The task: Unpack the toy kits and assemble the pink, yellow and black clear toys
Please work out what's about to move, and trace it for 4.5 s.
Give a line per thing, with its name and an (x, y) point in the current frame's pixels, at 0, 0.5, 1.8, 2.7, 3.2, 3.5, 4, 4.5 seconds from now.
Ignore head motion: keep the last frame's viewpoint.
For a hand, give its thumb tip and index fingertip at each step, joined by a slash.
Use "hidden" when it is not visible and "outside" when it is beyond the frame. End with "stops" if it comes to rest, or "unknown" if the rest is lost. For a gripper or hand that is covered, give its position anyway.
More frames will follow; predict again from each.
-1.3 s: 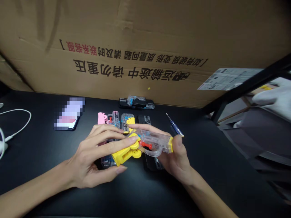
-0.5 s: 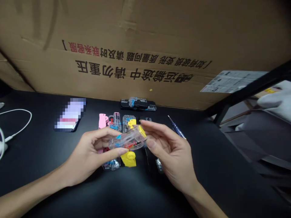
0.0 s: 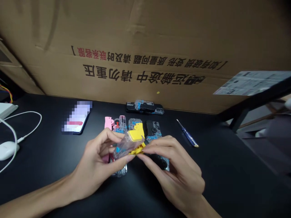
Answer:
clear toy gun body with yellow cap: (129, 144) (129, 149) (129, 146) (116, 127) (118, 129) (119, 130) (120, 130) (129, 141)
yellow toy grip piece: (138, 149) hidden (138, 151) (128, 138) (129, 141) (130, 143) (129, 143) (139, 159)
left hand: (132, 156)/(121, 149) (129, 158)/(126, 152) (132, 156)/(126, 151) (122, 135)/(111, 132) (123, 140)/(113, 133) (122, 139)/(115, 131) (122, 140)/(115, 131) (129, 152)/(130, 138)
right hand: (141, 150)/(141, 150) (143, 151)/(141, 152) (139, 153)/(142, 156) (140, 147)/(141, 151) (138, 153)/(137, 156) (138, 153)/(136, 156) (139, 150)/(138, 152) (143, 148)/(139, 151)

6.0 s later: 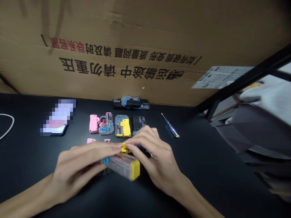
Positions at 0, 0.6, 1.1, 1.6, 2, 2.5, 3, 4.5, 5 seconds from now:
clear toy gun body with yellow cap: (121, 165) (98, 128) (100, 127) (103, 129) (103, 130) (102, 129) (89, 171) (99, 159) (108, 168)
yellow toy grip piece: (124, 150) (110, 133) (111, 135) (112, 136) (111, 137) (111, 134) (106, 205) (119, 167) (125, 172)
small yellow disc cap: (124, 146) (124, 145) (122, 162) (122, 167) (124, 162) (125, 162) (128, 167) hidden hidden
left hand: (103, 161)/(121, 150) (99, 140)/(94, 125) (101, 138)/(97, 124) (102, 140)/(98, 126) (102, 140)/(98, 126) (101, 139)/(97, 125) (85, 178)/(80, 157) (102, 166)/(94, 156) (111, 173)/(105, 160)
right hand: (129, 144)/(124, 148) (129, 144)/(124, 148) (125, 160)/(131, 168) (121, 164)/(124, 167) (125, 159)/(126, 153) (125, 156)/(127, 155) (129, 149)/(127, 151) (115, 172)/(115, 166) (120, 162)/(121, 165)

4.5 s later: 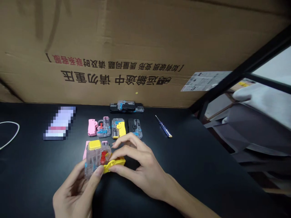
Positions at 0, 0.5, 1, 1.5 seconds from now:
clear toy gun body with yellow cap: (96, 158) (104, 165) (103, 167) (87, 159)
yellow toy grip piece: (114, 164) (119, 168) (118, 170) (115, 163)
left hand: (99, 164)/(92, 157) (107, 170)/(102, 159) (106, 170)/(101, 162) (94, 165)/(86, 158)
right hand: (109, 168)/(109, 162) (115, 160)/(115, 161) (115, 155)/(114, 160) (115, 154)/(115, 158)

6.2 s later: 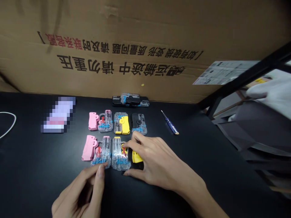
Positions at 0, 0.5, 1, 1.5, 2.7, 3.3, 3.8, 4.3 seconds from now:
yellow toy grip piece: (137, 157) (142, 152) (148, 153) (130, 164) (136, 151) (133, 149) stops
right hand: (126, 174)/(124, 149) (124, 171)/(123, 144) (139, 133)/(124, 131) (121, 157)/(115, 144) (130, 167)/(129, 140) (129, 162)/(129, 139) (127, 160)/(128, 137) (126, 161)/(127, 140)

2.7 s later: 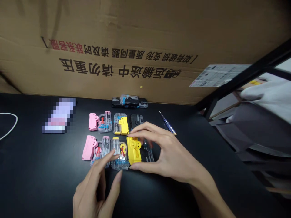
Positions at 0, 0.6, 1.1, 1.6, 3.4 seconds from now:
yellow toy grip piece: (134, 151) (132, 149) (132, 148) (131, 149) (140, 141)
folding yellow and clear toy gun: (121, 124) (121, 124) (121, 124) (121, 124) (119, 161)
left hand: (116, 170)/(113, 154) (117, 171)/(124, 164) stops
right hand: (128, 166)/(128, 140) (128, 161)/(128, 139) (126, 159)/(127, 138) (125, 160)/(126, 140) (127, 172)/(118, 138)

